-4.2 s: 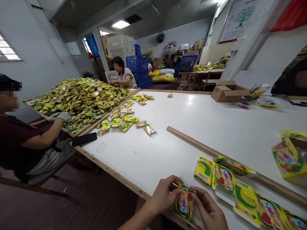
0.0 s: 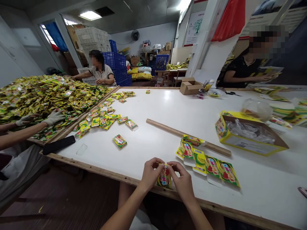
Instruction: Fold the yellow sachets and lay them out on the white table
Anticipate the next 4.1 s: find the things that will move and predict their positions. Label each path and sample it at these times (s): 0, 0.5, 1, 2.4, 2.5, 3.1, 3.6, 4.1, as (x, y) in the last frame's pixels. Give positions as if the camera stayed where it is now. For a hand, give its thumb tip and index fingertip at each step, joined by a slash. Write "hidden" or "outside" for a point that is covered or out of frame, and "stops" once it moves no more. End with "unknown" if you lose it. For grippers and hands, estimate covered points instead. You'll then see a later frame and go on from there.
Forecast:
yellow-green sachet box: (119, 141) (119, 141) (119, 141) (157, 167) (158, 168) (162, 173) stops
left hand: (165, 164)/(165, 164) (163, 161)/(167, 164) (164, 160)/(166, 164) (158, 167)/(157, 161) (161, 169)/(156, 158) (161, 166)/(163, 163) (163, 166)/(163, 164) (163, 162)/(164, 164)
right hand: (168, 164)/(168, 164) (168, 162)/(167, 163) (168, 162)/(167, 164) (164, 172)/(168, 163) (162, 170)/(167, 162) (166, 168)/(166, 164) (167, 167)/(165, 165) (167, 163)/(166, 165)

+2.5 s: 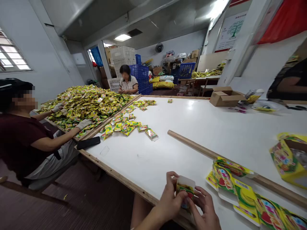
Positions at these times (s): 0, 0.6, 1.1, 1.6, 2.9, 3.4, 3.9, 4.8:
yellow-green sachet box: (185, 192) (190, 200) (191, 204) (193, 203) (217, 215) hidden hidden hidden
yellow-green sachet box: (224, 178) (224, 178) (224, 178) (224, 178) (224, 178) (224, 180) (185, 188) (190, 182)
left hand: (188, 195)/(181, 179) (187, 191)/(190, 188) (190, 191)/(191, 188) (191, 187)/(191, 189) (222, 225)/(213, 202) (224, 202)/(247, 190) (185, 206)/(192, 187) (175, 193)/(191, 196)
right hand: (188, 196)/(194, 187) (194, 195)/(193, 189) (196, 195)/(193, 191) (196, 189)/(194, 191) (223, 216)/(224, 206) unknown

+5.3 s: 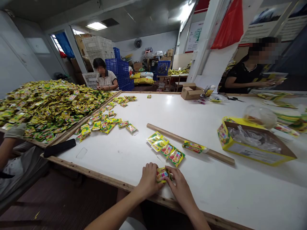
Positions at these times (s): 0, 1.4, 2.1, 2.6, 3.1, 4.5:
yellow-green sachet box: (163, 174) (160, 183) (160, 182) (162, 183) hidden hidden
yellow-green sachet box: (194, 147) (194, 147) (194, 147) (194, 147) (194, 147) (162, 182)
left hand: (162, 184)/(160, 171) (159, 172)/(161, 171) (161, 173)/(160, 171) (159, 175)/(158, 167) (160, 175)/(161, 175) (162, 175)/(162, 170)
right hand: (167, 175)/(165, 166) (165, 174)/(163, 171) (165, 173)/(163, 172) (167, 179)/(165, 173) (248, 195)/(248, 186) (165, 176)/(164, 171)

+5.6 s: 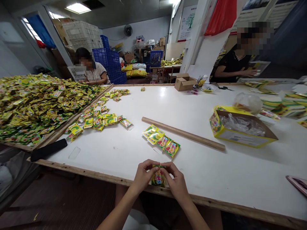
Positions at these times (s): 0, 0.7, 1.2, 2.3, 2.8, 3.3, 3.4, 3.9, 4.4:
yellow-green sachet box: (172, 148) (174, 149) (167, 171) (165, 176) hidden hidden hidden hidden hidden
yellow-green sachet box: (164, 142) (164, 142) (164, 142) (164, 142) (164, 142) (169, 143) (172, 150) (164, 176) (165, 178)
left hand: (159, 168)/(161, 165) (176, 150)/(176, 157) (166, 166)/(166, 162) (163, 165)/(164, 166) (163, 160)/(163, 158) (164, 149)/(164, 150) (162, 152)/(163, 151) (161, 166)/(162, 164) (162, 167)/(164, 166)

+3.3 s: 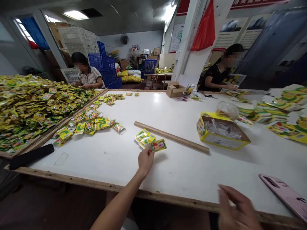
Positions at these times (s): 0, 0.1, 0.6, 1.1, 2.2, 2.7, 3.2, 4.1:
yellow-green sachet box: (158, 146) (161, 152) (152, 178) (153, 179) (171, 182) hidden hidden hidden
yellow-green sachet box: (147, 141) (147, 141) (147, 141) (147, 141) (147, 141) (148, 139) (150, 152) (151, 177)
left hand: (154, 152)/(154, 153) (151, 155)/(153, 154) (150, 168)/(151, 167) (151, 169)/(152, 168) (153, 165)/(152, 158) (144, 146)/(146, 146) (151, 150)/(153, 153) (149, 166)/(149, 161)
right hand: (211, 186)/(210, 181) (191, 179)/(189, 174) (159, 171)/(157, 167) (157, 170)/(155, 168) (180, 180)/(178, 176) (199, 188)/(198, 184) (167, 170)/(167, 159) (156, 166)/(155, 162)

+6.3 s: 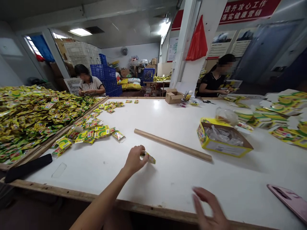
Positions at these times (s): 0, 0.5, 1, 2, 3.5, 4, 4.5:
yellow-green sachet box: (148, 157) (154, 186) (157, 191) (158, 193) hidden hidden hidden
long wooden stick: (172, 144) (172, 144) (172, 144) (172, 144) (160, 140) (129, 126) (122, 125)
yellow-green sachet box: hidden (64, 142) (64, 142) (64, 142) (64, 142) (67, 135) (71, 130)
left hand: (148, 155)/(147, 152) (153, 181)/(152, 176) (156, 179)/(156, 172) (158, 183)/(160, 181) (79, 155)/(74, 157) unknown

